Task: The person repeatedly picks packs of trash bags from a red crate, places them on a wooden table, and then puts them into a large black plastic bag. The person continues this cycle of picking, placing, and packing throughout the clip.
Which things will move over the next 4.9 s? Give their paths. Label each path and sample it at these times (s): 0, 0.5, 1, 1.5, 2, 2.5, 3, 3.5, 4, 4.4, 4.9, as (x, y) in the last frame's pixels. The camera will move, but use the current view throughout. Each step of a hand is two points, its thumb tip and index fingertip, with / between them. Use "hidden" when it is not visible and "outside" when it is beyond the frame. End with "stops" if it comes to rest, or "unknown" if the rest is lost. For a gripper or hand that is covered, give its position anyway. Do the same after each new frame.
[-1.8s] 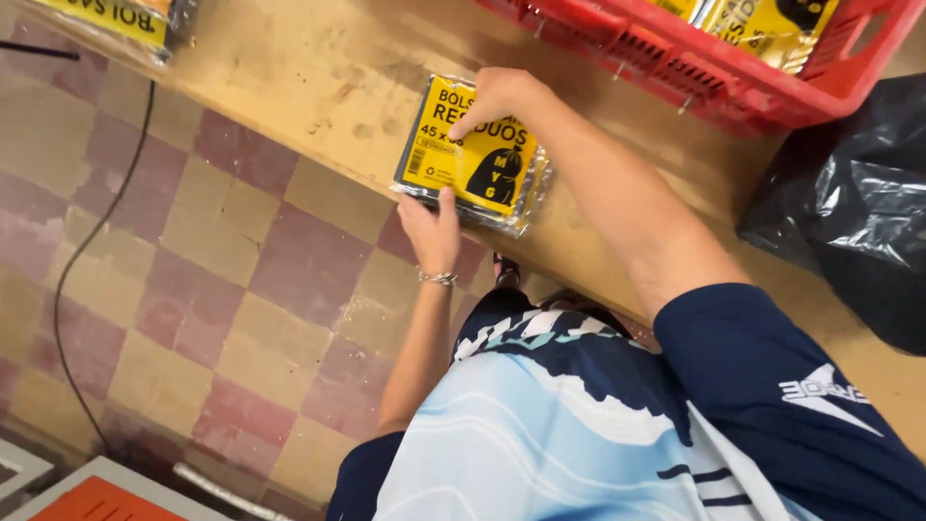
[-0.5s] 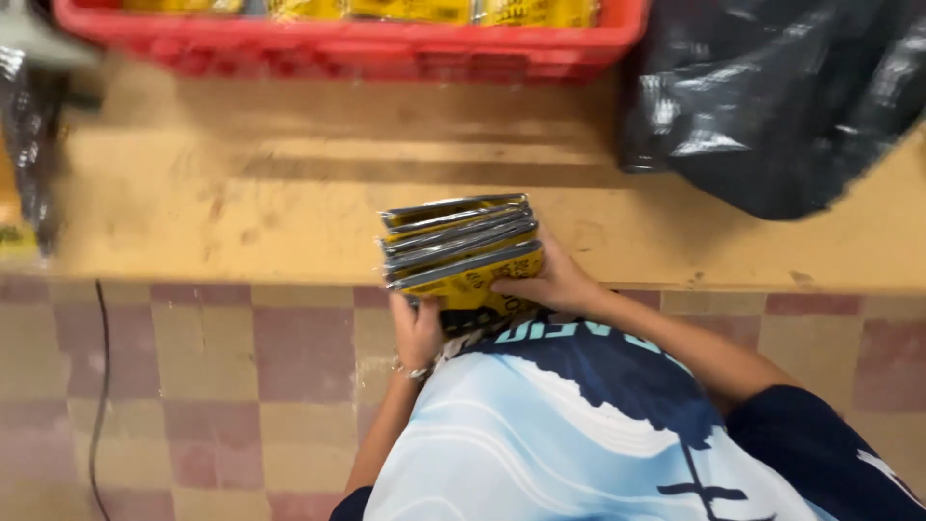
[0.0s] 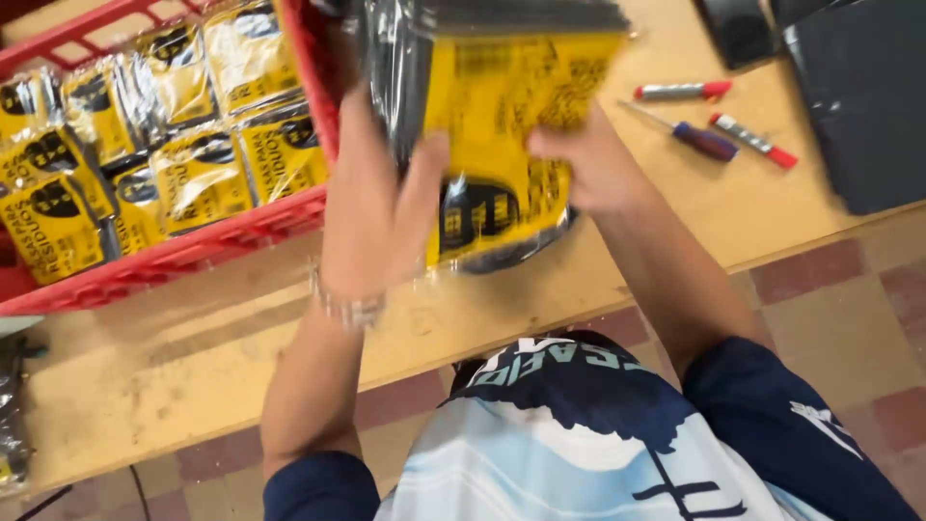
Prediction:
stack of yellow trash bag packs: (492, 137) (587, 123) (567, 136) (561, 131) (549, 107) (568, 134) (583, 130) (553, 118) (539, 121) stops
large black plastic bag: (354, 43) (354, 43) (354, 43) (531, 108) (575, 74) (528, 114) (530, 78) (522, 104) (498, 145) (519, 142) (509, 161)
left hand: (437, 124)/(399, 70) (553, 98)/(522, 130) (563, 255)/(500, 252) (590, 231)/(564, 235) (595, 154)/(596, 152) (562, 89)/(556, 92) (558, 70)/(553, 84) (534, 116)/(513, 82) (349, 195)/(352, 192) (370, 229)/(357, 231) (491, 230)/(467, 207)
right hand: (519, 150)/(505, 118) (545, 128)/(546, 117) (531, 140)/(538, 117) (538, 132)/(548, 110) (540, 141)/(547, 114) (583, 70)/(582, 69) (572, 66)/(570, 58) (603, 134)/(591, 137) (659, 97)/(638, 101) (684, 80)/(671, 80) (584, 157)/(579, 134)

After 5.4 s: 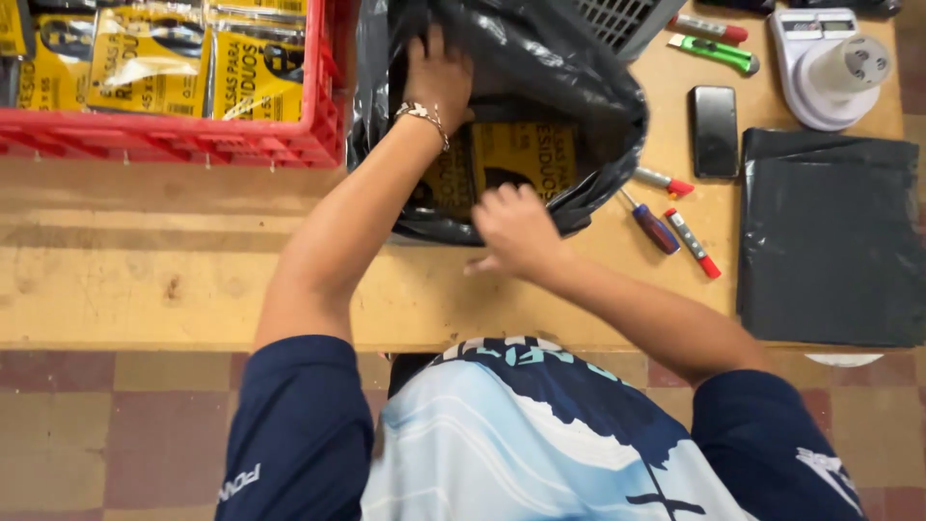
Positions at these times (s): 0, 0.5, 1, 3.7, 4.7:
stack of yellow trash bag packs: (524, 159) (524, 159) (533, 133) (530, 154) (530, 154)
large black plastic bag: (499, 123) (492, 127) (492, 143) (527, 165) (527, 165)
stack of yellow trash bag packs: hidden hidden hidden outside (143, 237)
left hand: (477, 119)/(465, 54) (477, 117)/(472, 105) (474, 112)/(462, 120) outside (109, 235)/(96, 224)
right hand: (468, 273)/(494, 223) (478, 217)/(483, 202) (480, 199)/(479, 176) outside (165, 231)/(175, 224)

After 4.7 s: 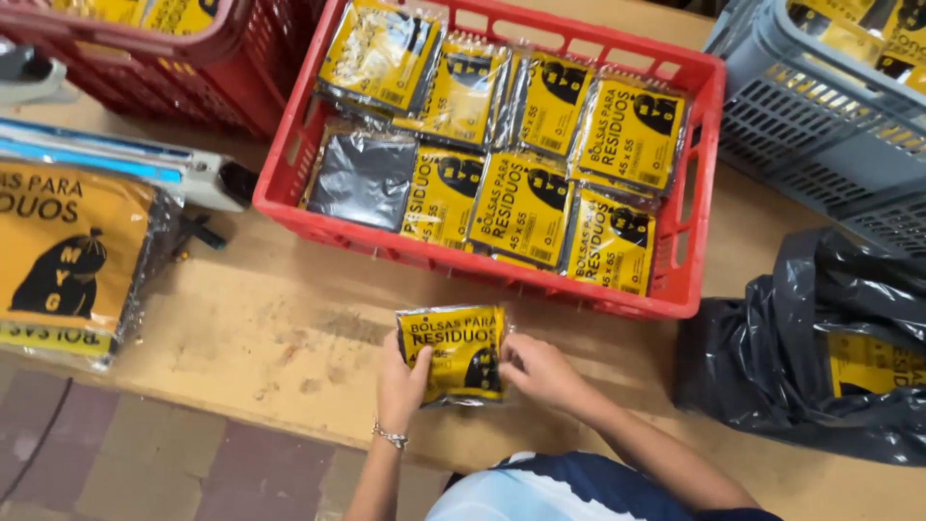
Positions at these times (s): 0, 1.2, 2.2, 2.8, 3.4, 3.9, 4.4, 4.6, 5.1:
stack of yellow trash bag packs: (463, 94) (468, 98) (574, 397) (581, 396) (614, 426) (593, 400) (595, 428) (575, 405) (579, 412)
left hand: (425, 344)/(408, 327) (431, 140)/(409, 125) (548, 399)/(521, 359) (537, 382)/(527, 370) (575, 423)/(569, 405) (552, 381)/(535, 369) (559, 427)/(551, 413) (529, 409)/(520, 388) (535, 409)/(514, 384)
right hand: (498, 362)/(508, 357) (469, 108)/(484, 105) (616, 439)/(637, 411) (612, 418)/(621, 417) (645, 439)/(658, 433) (620, 413)/(631, 408) (623, 438)/(631, 431) (607, 409)/(616, 402) (604, 419)/(614, 412)

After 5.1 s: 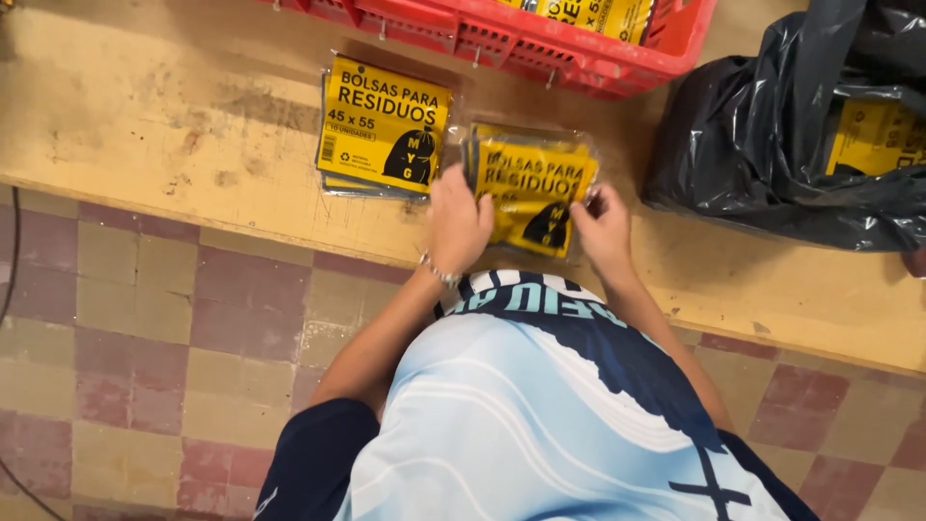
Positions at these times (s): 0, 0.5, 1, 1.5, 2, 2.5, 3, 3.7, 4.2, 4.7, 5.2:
stack of yellow trash bag packs: (382, 126) (382, 126) (388, 134) (375, 129) (520, 169) (513, 183) stops
left hand: (487, 197)/(466, 172) (486, 183)/(469, 147) (357, 143)/(327, 139) (350, 140)/(336, 131) (494, 174)/(477, 143) (470, 15)/outside outside outside outside outside outside
right hand: (563, 208)/(574, 200) (562, 204)/(575, 192) (456, 201)/(448, 184) (427, 182)/(425, 137) (575, 183)/(579, 177) (604, 116)/(610, 114) outside outside outside outside outside

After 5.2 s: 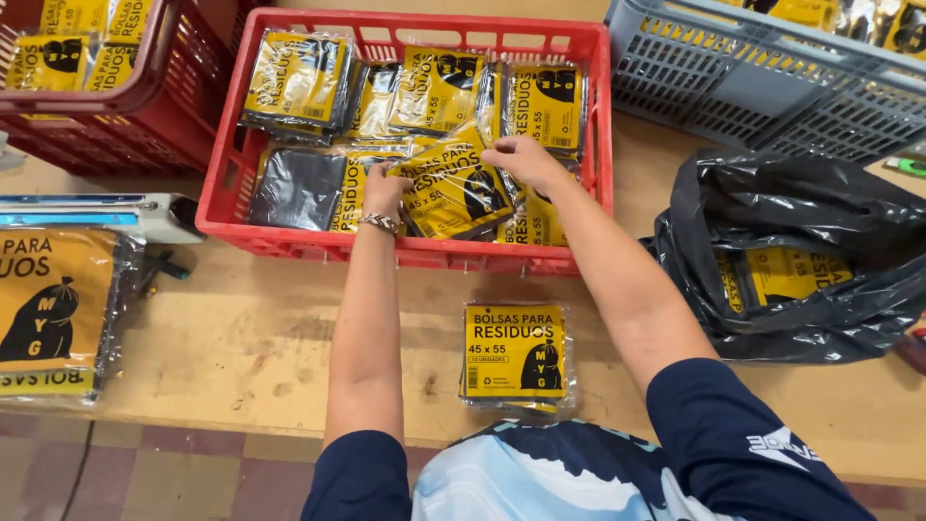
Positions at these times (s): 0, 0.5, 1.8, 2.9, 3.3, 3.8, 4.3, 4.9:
stack of yellow trash bag packs: (451, 184) (439, 159) (520, 345) (535, 354) (535, 354) (536, 341) (535, 384) (715, 394)
left hand: (413, 183)/(394, 165) (411, 173)/(423, 164) (486, 341)/(458, 332) (500, 375)/(485, 316) (512, 385)/(487, 305) (511, 365)/(500, 313) (521, 401)/(519, 368) (750, 406)/(707, 371)
right hand: (474, 150)/(490, 153) (443, 120)/(463, 139) (559, 329)/(580, 322) (549, 385)/(577, 328) (545, 387)/(575, 313) (549, 380)/(561, 339) (551, 415)/(557, 396) (757, 403)/(698, 345)

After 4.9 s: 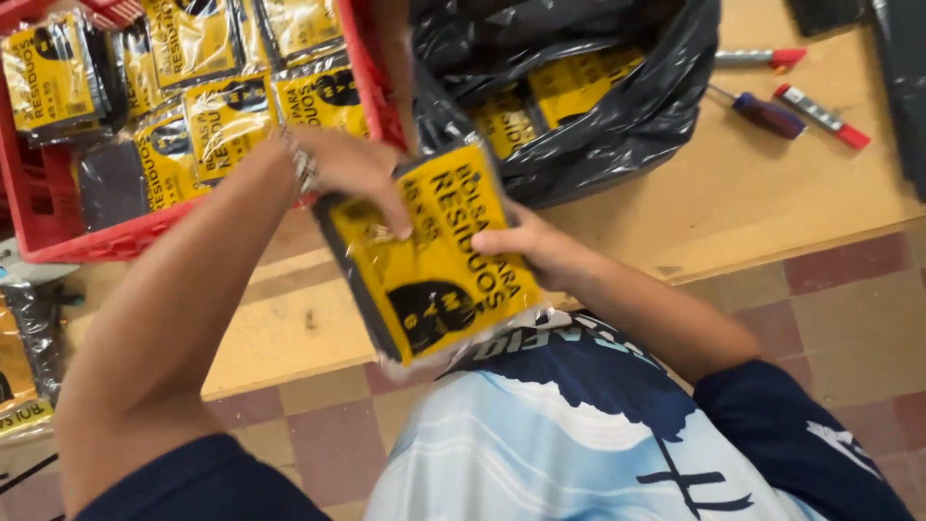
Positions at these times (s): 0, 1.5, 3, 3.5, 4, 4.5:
large black plastic bag: (564, 94) (565, 79) hidden (498, 105) (505, 100) (505, 100)
stack of yellow trash bag packs: (434, 253) (537, 127) (486, 99) (467, 98) (493, 106) hidden
left hand: (421, 258)/(422, 234) (457, 97)/(414, 58) unknown
right hand: (468, 249)/(453, 206) (568, 126)/(563, 106) (494, 124)/(505, 108) (473, 130)/(513, 82) (531, 143)/(528, 122) (315, 281)/(313, 282)

